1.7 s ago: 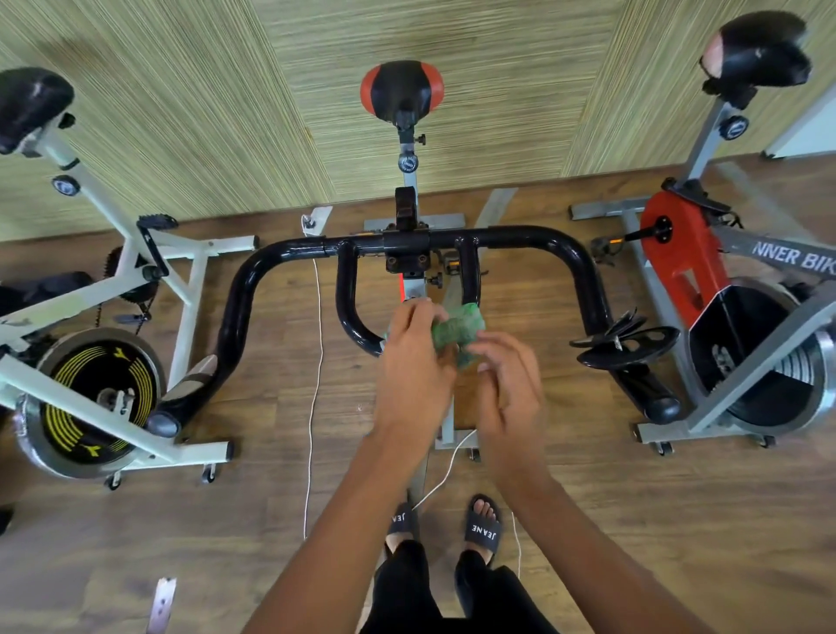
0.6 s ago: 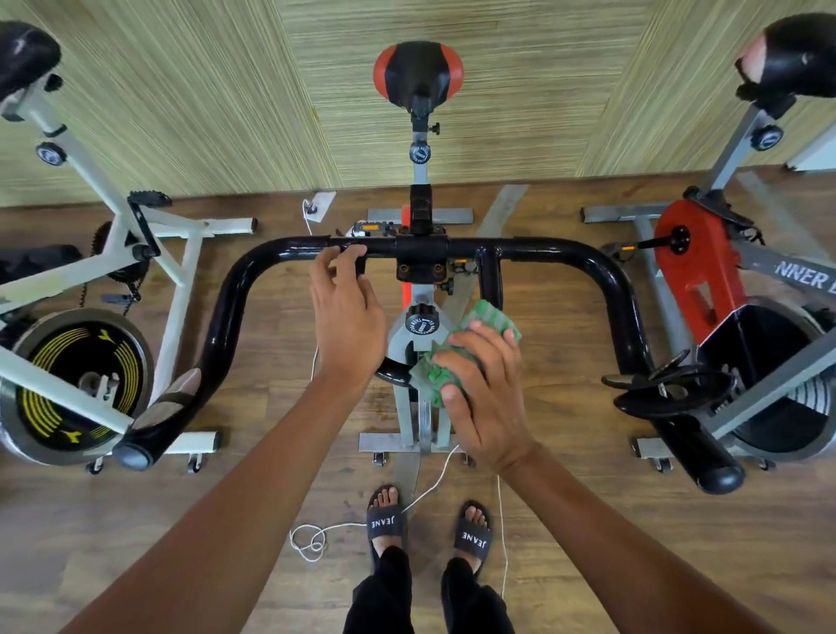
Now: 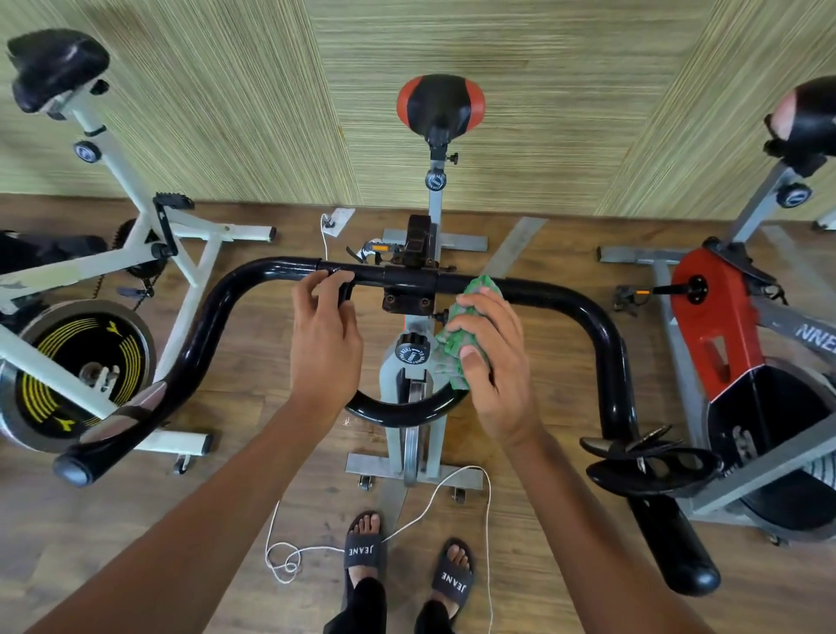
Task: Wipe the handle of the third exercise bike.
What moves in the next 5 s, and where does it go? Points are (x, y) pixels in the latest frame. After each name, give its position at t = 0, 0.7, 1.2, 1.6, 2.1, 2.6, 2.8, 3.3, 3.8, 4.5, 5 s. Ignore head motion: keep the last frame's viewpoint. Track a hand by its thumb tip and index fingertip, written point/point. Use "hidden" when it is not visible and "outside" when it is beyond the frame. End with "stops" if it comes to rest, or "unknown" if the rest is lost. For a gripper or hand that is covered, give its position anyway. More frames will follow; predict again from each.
green cleaning cloth: (465, 333) (455, 358) (443, 359) (397, 409) (385, 402) (195, 396) (224, 410) (110, 444) (115, 442) (123, 442) (173, 376)
left hand: (342, 304)/(347, 273) (346, 304)/(350, 275) (348, 307)/(348, 277) (391, 334)/(408, 342) (358, 408)/(380, 355) (114, 403)/(123, 352) (8, 389)/(47, 373) (24, 383)/(111, 378) (32, 394)/(113, 375) (31, 394)/(104, 372) (56, 389)/(112, 373)
right hand: (472, 339)/(453, 327) (446, 370)/(432, 348) (422, 369)/(422, 357) (406, 418)/(425, 364) (405, 424)/(439, 381) (226, 329)/(216, 329) (214, 351)/(209, 351) (94, 428)/(89, 384) (120, 416)/(84, 396) (122, 411)/(101, 397) (176, 357)/(160, 344)

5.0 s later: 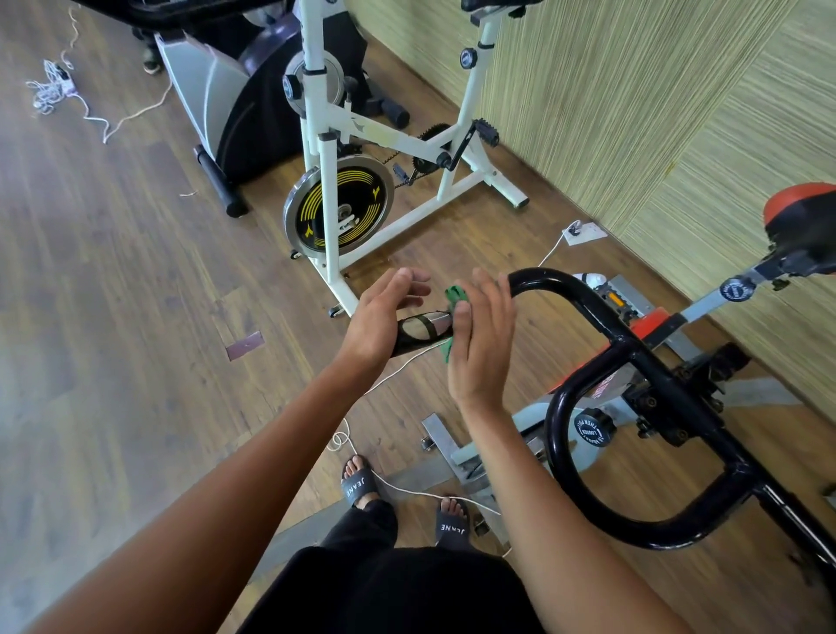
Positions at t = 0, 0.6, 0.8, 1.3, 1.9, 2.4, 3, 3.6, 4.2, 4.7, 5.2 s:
green cleaning cloth: (453, 314) (504, 267) (547, 261) (581, 268) (589, 271) (582, 302) (557, 234) (373, 302) (400, 330) (405, 336) (432, 322)
left hand: (402, 272)/(429, 283) (487, 270)/(506, 283) (505, 271)/(517, 288) (522, 275)/(532, 283) (522, 277)/(532, 284) (587, 290)/(581, 289) (573, 204)/(606, 209) (366, 296)/(431, 293) (384, 319)/(449, 334) (400, 315)/(447, 339) (445, 305)/(479, 331)
right hand: (469, 305)/(462, 283) (512, 273)/(518, 257) (550, 267)/(568, 257) (584, 280)/(609, 279) (579, 274)/(606, 273) (599, 300)/(631, 262) (557, 220)/(586, 225) (397, 286)/(409, 294) (460, 346)/(447, 326) (458, 359)/(456, 331) (461, 359)/(468, 342)

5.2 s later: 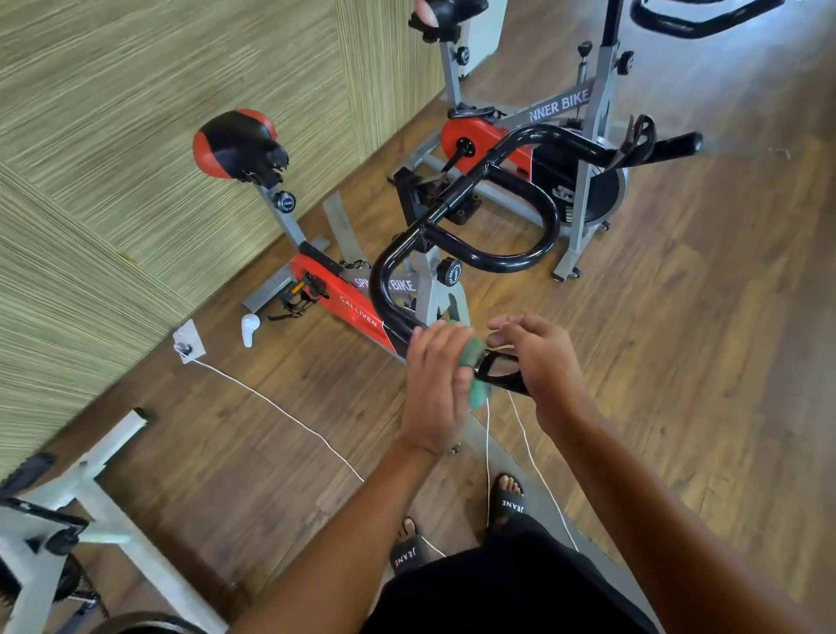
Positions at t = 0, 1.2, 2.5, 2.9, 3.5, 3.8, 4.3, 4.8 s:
green cleaning cloth: (473, 369) (425, 221) (480, 245) (528, 232) (517, 202) (512, 205) (512, 208) (508, 189)
left hand: (459, 355)/(465, 324) (424, 216)/(412, 223) (486, 245)/(456, 243) (498, 204)/(509, 202) (464, 237)/(457, 256) (468, 237)/(466, 253) (466, 237)/(466, 254) (456, 245)/(457, 258)
right hand: (500, 331)/(485, 327) (447, 353)/(463, 348) (496, 236)/(482, 232) (503, 194)/(481, 210) (525, 213)/(502, 185) (522, 212)/(497, 187) (524, 217)/(499, 194) (516, 200)/(491, 178)

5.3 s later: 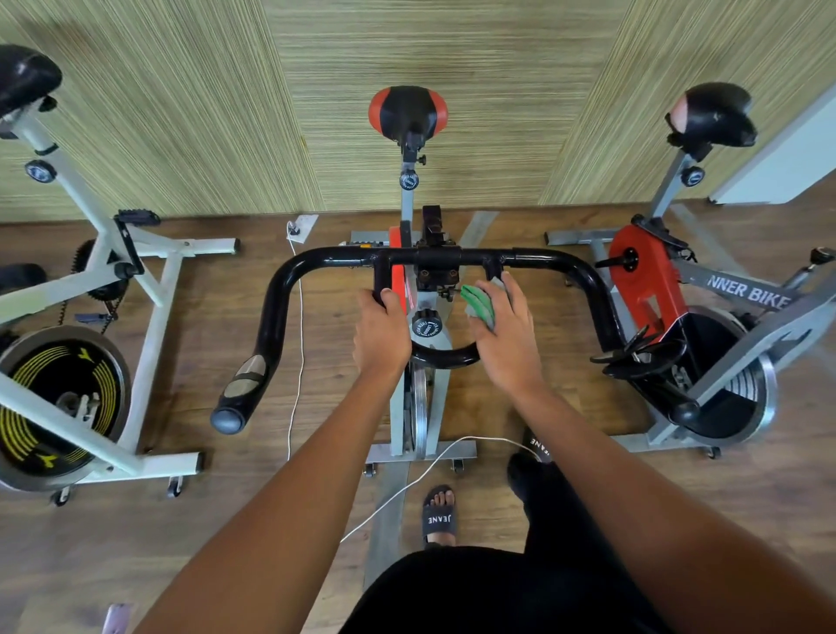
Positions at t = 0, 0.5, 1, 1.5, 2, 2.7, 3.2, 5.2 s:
green cleaning cloth: (477, 305) (477, 304) (486, 315) (416, 234) (360, 299) (478, 229) (489, 250) hidden
left hand: (384, 289)/(388, 301) (383, 289)/(386, 300) (384, 289)/(387, 297) (316, 241)/(311, 237) (313, 244)/(304, 263) (307, 243)/(297, 259) (398, 246)/(390, 245) (400, 244)/(387, 254)
right hand: (468, 311)/(476, 279) (470, 313)/(477, 278) (470, 322)/(480, 290) (412, 244)/(412, 217) (356, 300)/(352, 266) (478, 234)/(481, 206) (483, 257)/(486, 232) unknown

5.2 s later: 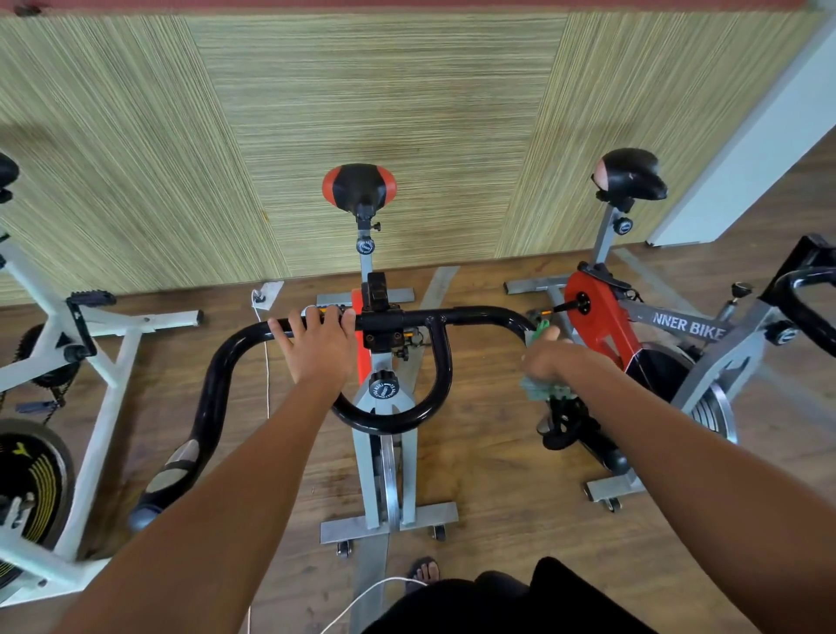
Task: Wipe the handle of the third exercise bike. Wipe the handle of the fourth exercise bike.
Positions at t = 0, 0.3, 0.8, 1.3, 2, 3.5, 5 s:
green cleaning cloth: hidden (534, 345) (408, 338) (433, 348) (348, 413) outside hidden
left hand: (344, 313)/(334, 322) (344, 311)/(334, 321) (342, 312)/(334, 323) (342, 313)/(335, 318) (332, 305)/(340, 314) outside unknown

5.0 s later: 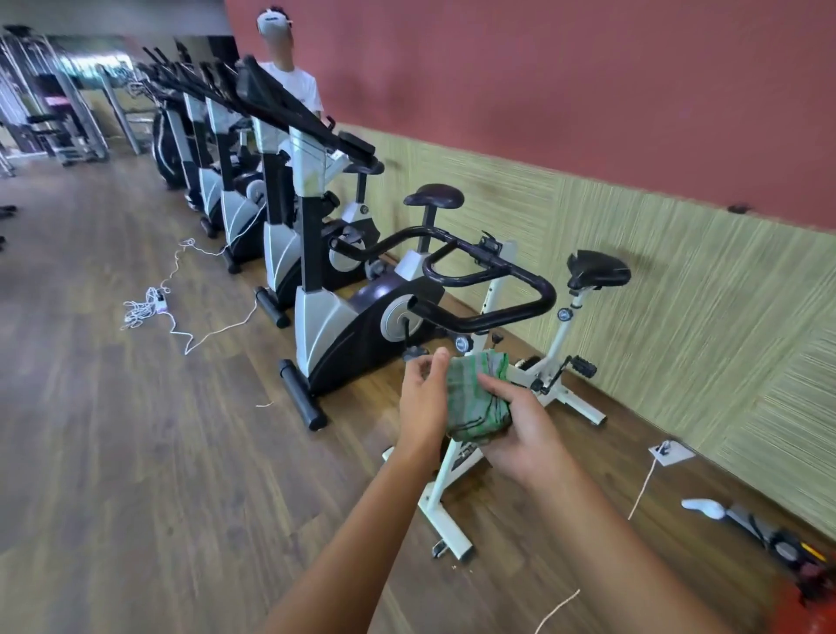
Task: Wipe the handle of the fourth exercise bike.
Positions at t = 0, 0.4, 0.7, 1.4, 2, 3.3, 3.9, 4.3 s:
green cleaning cloth: (475, 393) (472, 315) (418, 307) (431, 315) (428, 314) (397, 248) (441, 282) (450, 300)
left hand: (443, 348)/(446, 359) (405, 296)/(410, 300) (403, 280)/(422, 284) (409, 310)/(426, 296) (408, 309)/(427, 299) (397, 231)/(397, 233) (435, 274)/(434, 266) (437, 311)/(437, 282)
right hand: (476, 377)/(459, 372) (467, 307)/(467, 289) (422, 323)/(416, 286) (446, 344)/(435, 302) (433, 338)/(428, 292) (397, 246)/(385, 245) (438, 274)/(438, 269) (479, 301)/(479, 305)

